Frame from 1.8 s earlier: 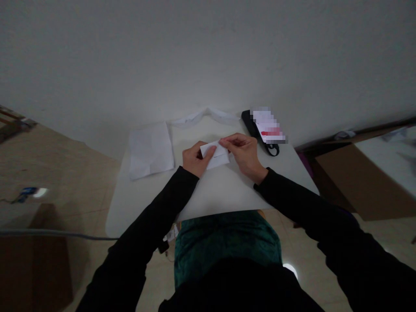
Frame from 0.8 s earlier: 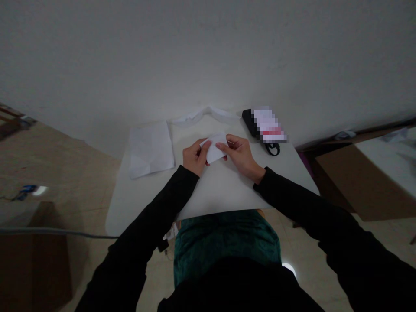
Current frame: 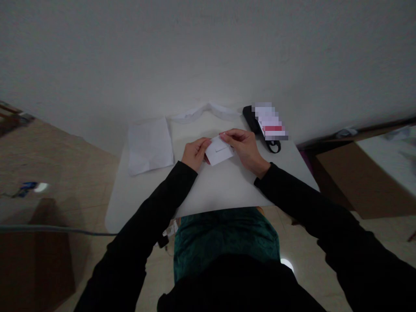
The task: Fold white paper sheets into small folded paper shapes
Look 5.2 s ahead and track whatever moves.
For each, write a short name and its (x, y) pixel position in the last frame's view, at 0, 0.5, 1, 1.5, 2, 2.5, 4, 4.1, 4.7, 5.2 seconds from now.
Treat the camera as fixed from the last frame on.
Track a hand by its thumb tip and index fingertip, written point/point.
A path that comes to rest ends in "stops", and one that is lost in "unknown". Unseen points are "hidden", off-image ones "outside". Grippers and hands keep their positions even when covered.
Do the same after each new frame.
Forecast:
small folded white paper: (219, 150) (219, 146) (215, 167) (213, 187) (211, 195) (212, 195) (215, 192) (215, 192) (217, 191) (211, 194)
left hand: (213, 140)/(215, 145) (222, 148)/(217, 146) (202, 166)/(204, 155) (204, 198)/(211, 192) (208, 209)/(209, 201) (202, 195)/(202, 190) (211, 193)/(209, 185) (212, 193)/(210, 185) (207, 192)/(209, 189) (203, 193)/(212, 189)
right hand: (220, 137)/(222, 137) (223, 133)/(223, 136) (220, 161)/(224, 175) (220, 198)/(214, 187) (221, 207)/(214, 196) (219, 188)/(221, 189) (219, 185)/(222, 180) (222, 189)/(221, 183) (233, 194)/(226, 186) (216, 201)/(212, 188)

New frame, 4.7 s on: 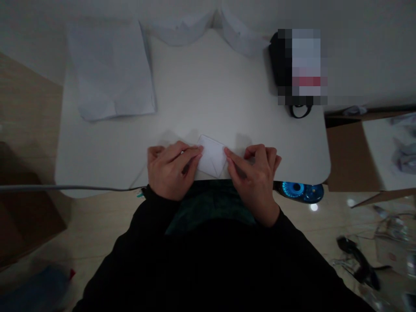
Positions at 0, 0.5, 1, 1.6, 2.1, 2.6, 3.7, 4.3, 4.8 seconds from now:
small folded white paper: (213, 156) (204, 158) (208, 156) (204, 154) (207, 160) (205, 163) (202, 157) (204, 161) (203, 156)
left hand: (200, 156)/(203, 152) (194, 157)/(206, 152) (200, 171)/(212, 155) (200, 176)/(210, 156) (197, 178)/(199, 167) (179, 188)/(194, 181) (193, 155)/(202, 150) (194, 176)/(198, 171) (194, 160)/(189, 152)
right hand: (233, 161)/(225, 151) (211, 168)/(207, 152) (215, 164)/(208, 154) (205, 175)/(205, 156) (219, 168)/(216, 154) (205, 184)/(199, 170) (211, 179)/(206, 162) (218, 174)/(211, 167) (216, 158)/(219, 161)

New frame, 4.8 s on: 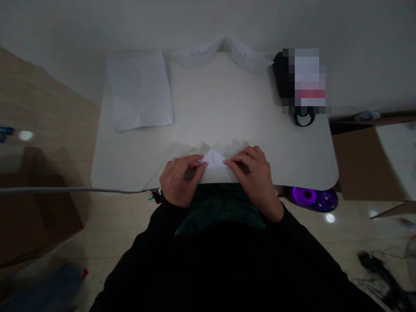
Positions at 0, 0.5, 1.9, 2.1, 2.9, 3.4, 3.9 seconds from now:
small folded white paper: (214, 160) (214, 160) (214, 164) (215, 165) (231, 62) (217, 97) (220, 97)
left hand: (206, 164)/(202, 157) (206, 163)/(203, 160) (193, 182)/(202, 176) (194, 185)/(200, 179) (229, 25)/(226, 63) (223, 74)/(219, 74) (223, 83)/(217, 83)
right hand: (226, 162)/(229, 165) (225, 162)/(230, 166) (231, 184)/(225, 171) (227, 188)/(224, 175) (231, 65)/(234, 78) (223, 78)/(227, 86) (233, 73)/(241, 101)

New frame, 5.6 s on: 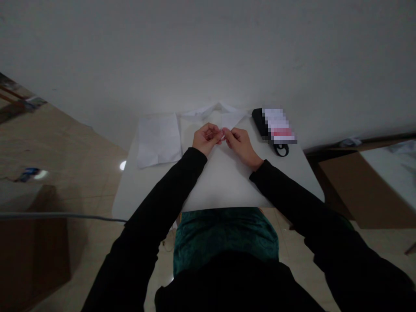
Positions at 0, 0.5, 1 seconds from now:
left hand: (225, 134)/(217, 133) (227, 148)/(220, 139) (225, 143)/(215, 134)
right hand: (223, 129)/(228, 144) (217, 138)/(229, 150) (222, 132)/(221, 133)

